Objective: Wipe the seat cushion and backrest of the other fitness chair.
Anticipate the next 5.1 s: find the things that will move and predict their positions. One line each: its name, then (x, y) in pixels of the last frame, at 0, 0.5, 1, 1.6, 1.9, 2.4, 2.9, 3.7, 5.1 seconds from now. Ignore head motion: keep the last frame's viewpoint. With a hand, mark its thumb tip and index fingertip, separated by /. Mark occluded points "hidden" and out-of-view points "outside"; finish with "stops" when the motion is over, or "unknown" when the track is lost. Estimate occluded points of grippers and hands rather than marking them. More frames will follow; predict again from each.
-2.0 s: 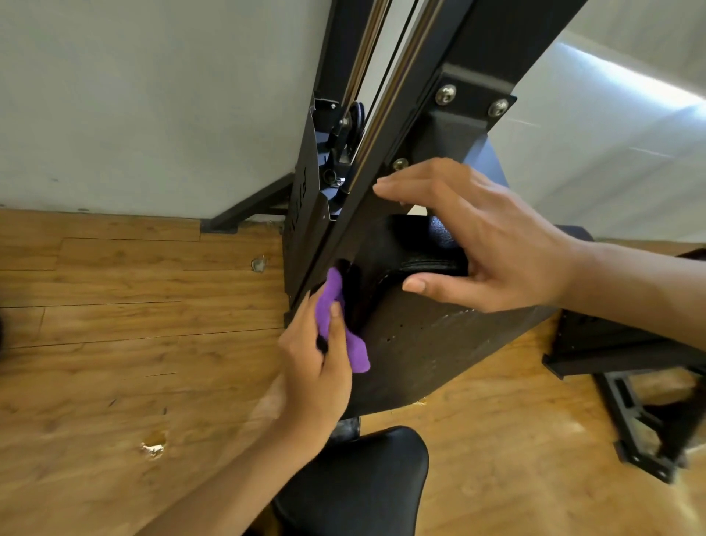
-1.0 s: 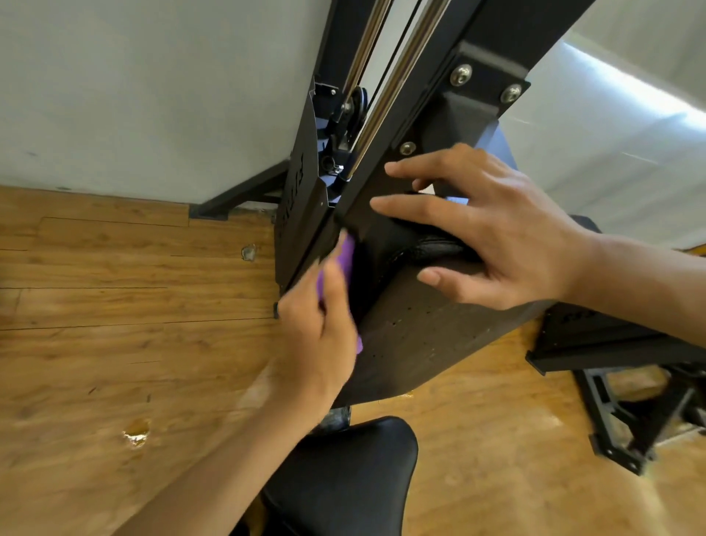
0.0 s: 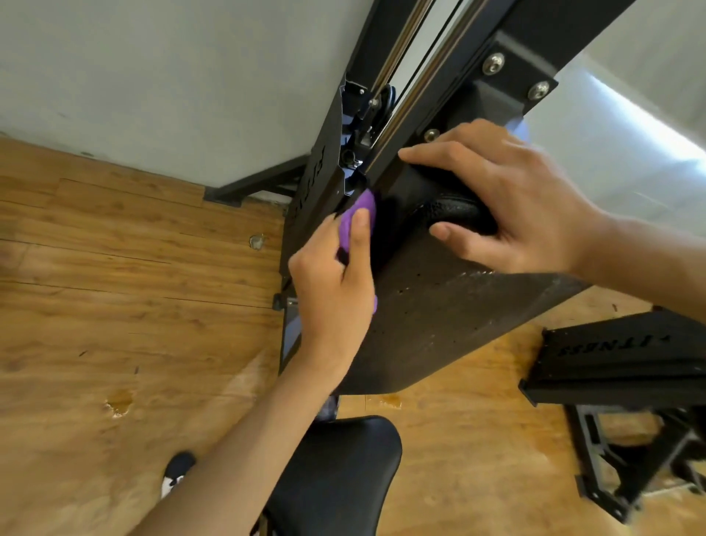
purple and black cleaning cloth: (356, 224) (349, 237) (394, 177) (382, 190) (341, 260) (316, 308) (356, 229) (343, 272) (273, 364)
left hand: (361, 214)/(375, 238) (346, 236)/(366, 255) (392, 181)/(389, 151) (385, 217)/(382, 185) (344, 243)/(352, 225) (316, 282)/(329, 272) (366, 228)/(380, 206) (343, 269)/(351, 248) (277, 353)/(288, 349)
right hand: (425, 214)/(405, 150) (427, 216)/(407, 151) (443, 203)/(419, 118) (446, 195)/(419, 127) (427, 218)/(403, 151) (423, 220)/(403, 149) (426, 220)/(403, 144) (428, 215)/(406, 143) (425, 220)/(403, 154)

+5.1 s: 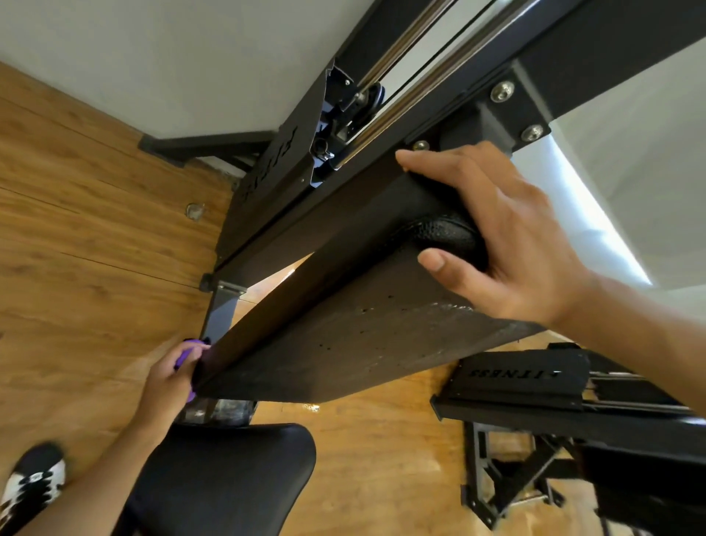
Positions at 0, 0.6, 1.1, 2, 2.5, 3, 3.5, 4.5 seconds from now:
purple and black cleaning cloth: (190, 360) (198, 354) (198, 360) (360, 218) (338, 233) (191, 369) (337, 227) (362, 218)
left hand: (198, 348)/(212, 346) (205, 347)/(218, 337) (198, 357)/(213, 343) (359, 216)/(363, 189) (341, 246)/(347, 222) (193, 359)/(208, 356) (337, 232)/(360, 211) (354, 238)/(369, 219)
right hand: (418, 239)/(405, 158) (422, 236)/(413, 159) (422, 235)/(414, 160) (419, 237)/(416, 157) (426, 236)/(420, 149) (422, 238)/(417, 156) (419, 233)/(412, 150) (433, 227)/(434, 132)

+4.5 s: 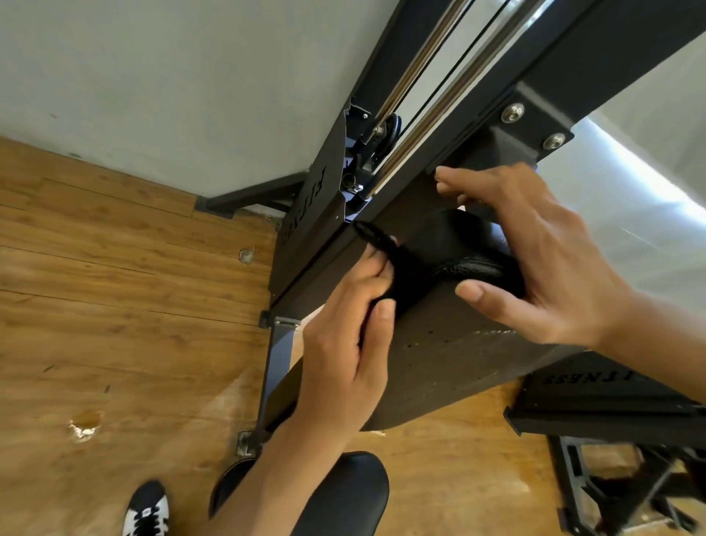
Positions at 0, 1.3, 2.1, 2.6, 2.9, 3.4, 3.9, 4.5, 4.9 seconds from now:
purple and black cleaning cloth: (390, 263) (284, 374) (377, 255) (398, 245) (372, 293) (377, 300) (371, 288) (259, 395) (263, 397)
left hand: (385, 284)/(397, 261) (293, 355)/(305, 345) (402, 232)/(410, 211) (424, 218)/(425, 189) (379, 266)/(398, 261) (390, 266)/(402, 246) (384, 266)/(398, 264) (262, 382)/(274, 383) (273, 383)/(277, 375)
right hand: (456, 266)/(445, 174) (460, 270)/(445, 184) (454, 268)/(437, 182) (460, 261)/(443, 177) (464, 260)/(445, 177) (466, 261)/(453, 179) (466, 263)/(452, 180) (462, 264)/(444, 190) (456, 264)/(439, 200)

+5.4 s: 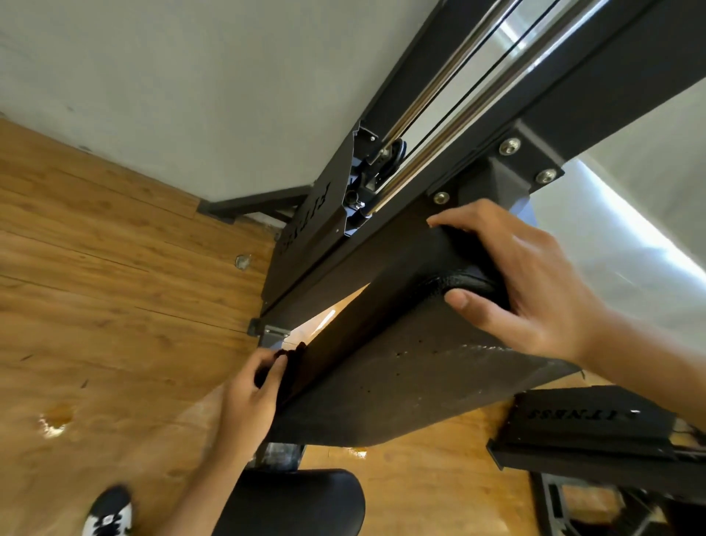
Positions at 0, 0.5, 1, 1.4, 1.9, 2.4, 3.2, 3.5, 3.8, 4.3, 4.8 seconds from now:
purple and black cleaning cloth: (276, 370) (323, 312) (412, 230) (337, 305) (261, 367) (412, 224) (306, 332) (246, 391) (329, 317) (559, 259) (652, 458)
left hand: (282, 360)/(289, 358) (332, 306)/(351, 306) (428, 206)/(444, 226) (352, 280)/(358, 285) (271, 360)/(278, 362) (442, 207)/(444, 215) (317, 330)/(330, 324) (260, 378)/(266, 381) (344, 308)/(357, 297) (600, 199)/(591, 195) (702, 382)/(635, 344)
right hand: (446, 280)/(429, 220) (445, 287)/(432, 209) (446, 289)/(445, 197) (448, 280)/(453, 189) (446, 281)/(449, 200) (446, 285)/(446, 196) (450, 279)/(448, 202) (446, 280)/(445, 208) (444, 283)/(441, 205) (555, 260)/(582, 167) (676, 426)/outside

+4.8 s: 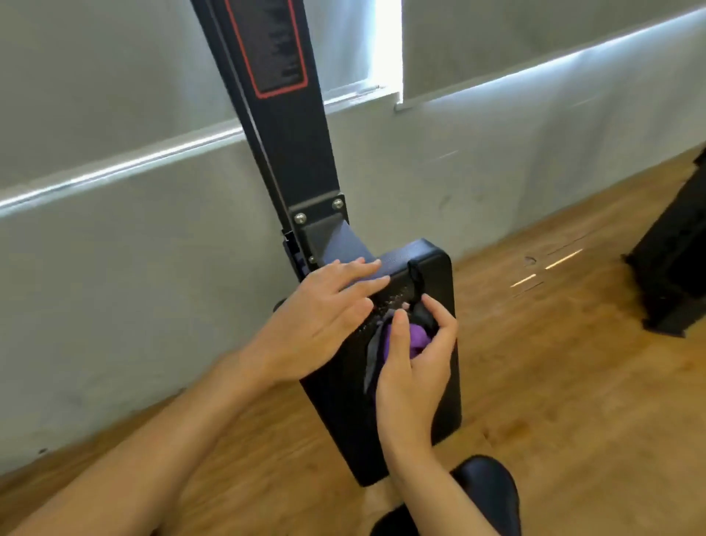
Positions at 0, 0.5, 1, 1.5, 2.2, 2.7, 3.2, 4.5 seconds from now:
purple and black cleaning cloth: (402, 335) (378, 335) (364, 337) (368, 332) (374, 332) (359, 332) (402, 293) (364, 311)
left hand: (367, 294)/(386, 277) (343, 315)/(369, 283) (341, 312)/(370, 280) (343, 310)/(374, 272) (344, 312)/(374, 273) (344, 311)/(374, 275) (331, 310)/(366, 279) (329, 304)/(366, 278)
right hand: (398, 311)/(421, 292) (362, 314)/(410, 309) (352, 322)/(393, 306) (344, 329)/(383, 312) (351, 325)/(385, 304) (342, 332)/(375, 312) (389, 293)/(420, 277) (362, 312)/(398, 301)

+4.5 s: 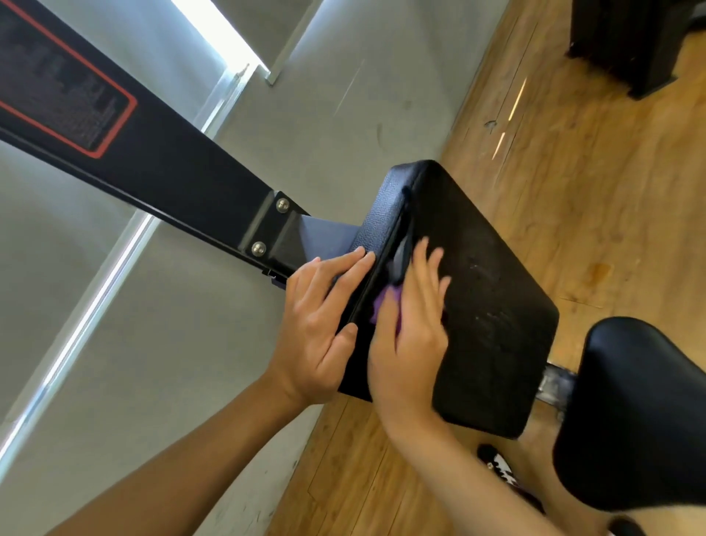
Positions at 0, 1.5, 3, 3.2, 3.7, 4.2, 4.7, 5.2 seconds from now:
purple and black cleaning cloth: (396, 287) (413, 222) (406, 273) (402, 341) (432, 231) (426, 296) (401, 311) (416, 251)
right hand: (395, 291)/(421, 249) (425, 179)/(444, 151) (396, 263)/(429, 220) (385, 344)/(400, 297) (431, 223)/(462, 177) (412, 296)/(436, 242) (380, 322)/(403, 271) (400, 274)/(433, 227)

